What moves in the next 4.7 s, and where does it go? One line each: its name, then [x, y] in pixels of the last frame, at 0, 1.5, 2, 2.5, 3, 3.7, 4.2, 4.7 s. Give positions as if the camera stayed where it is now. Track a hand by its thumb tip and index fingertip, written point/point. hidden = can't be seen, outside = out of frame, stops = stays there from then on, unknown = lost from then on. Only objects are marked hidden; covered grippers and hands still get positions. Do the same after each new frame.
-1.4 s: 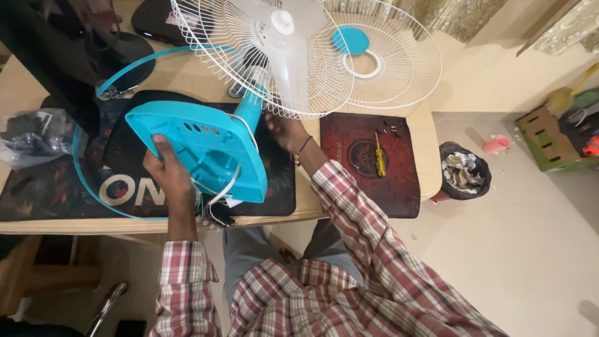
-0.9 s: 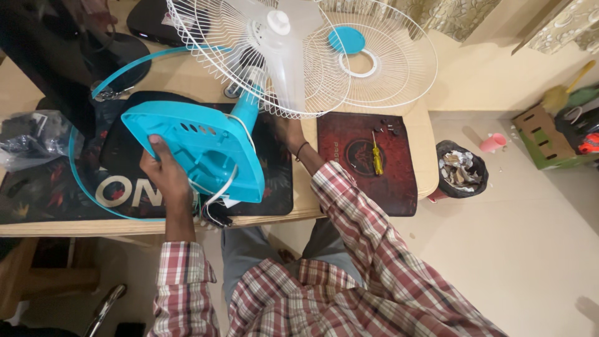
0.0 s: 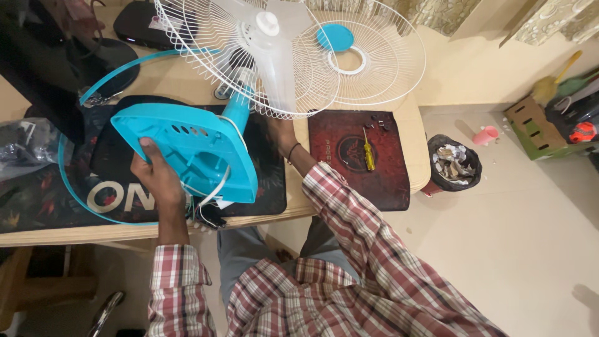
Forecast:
turquoise table fan with white blades: [237, 105] [250, 100] [250, 100] [250, 100] [250, 100] [250, 100] [250, 100] [245, 90]
small white knob screw: hidden [350, 131] [344, 131] [338, 131] stops
left hand: [144, 139]/[165, 141] [202, 156]/[185, 140] [312, 182]/[317, 177] [321, 172]/[316, 152] [363, 117]/[360, 88] [202, 49]/[171, 2] [289, 143]/[196, 119] [247, 127]/[193, 91]
right hand: [263, 109]/[260, 113] [354, 135]/[355, 128] [340, 131]/[338, 125] [388, 137]/[391, 129] [370, 121]/[376, 101] [349, 80]/[358, 61] [400, 85]/[414, 84] [401, 79]/[414, 74]

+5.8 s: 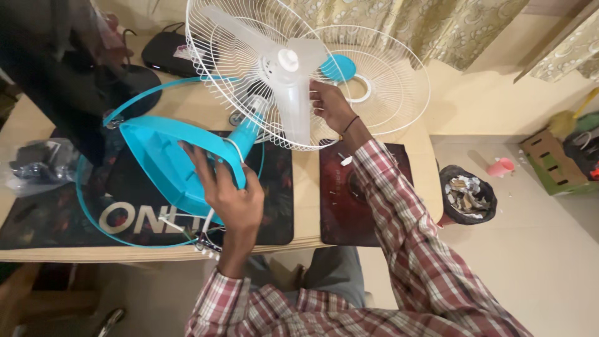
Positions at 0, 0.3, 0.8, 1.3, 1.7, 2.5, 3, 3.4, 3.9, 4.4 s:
turquoise table fan with white blades: [251, 120] [245, 123] [242, 124] [234, 128] [226, 128] [234, 137] [252, 145] [257, 149] [265, 146] [272, 143]
left hand: [239, 165]/[220, 142] [233, 170]/[218, 151] [240, 175]/[199, 155] [220, 184]/[186, 170] [211, 188]/[189, 174] [194, 201]/[182, 197] [199, 201]/[181, 193] [200, 199]/[158, 189] [200, 204]/[142, 202] [295, 192]/[288, 176]
right hand: [311, 80]/[309, 88] [297, 76]/[290, 86] [293, 86]/[292, 88] [284, 83]/[283, 80] [281, 87]/[279, 84] [295, 91]/[293, 89] [311, 110]/[310, 107] [315, 131]/[313, 127] [324, 139]/[323, 134] [347, 140]/[350, 128]

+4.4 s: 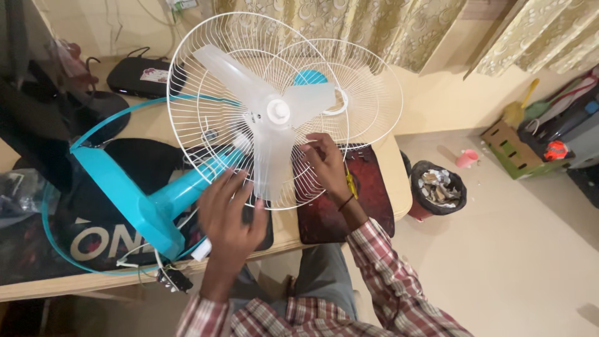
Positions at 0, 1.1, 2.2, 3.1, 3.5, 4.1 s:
left hand: [257, 201]/[246, 186] [162, 128]/[181, 109] [143, 126]/[153, 110] [267, 101]/[260, 90] [267, 105]/[249, 77] [248, 97]/[232, 74]
right hand: [306, 148]/[308, 137] [267, 101]/[284, 112] [269, 121]/[281, 111] [272, 123]/[279, 115] [275, 127]/[279, 108] [273, 119]/[290, 112]

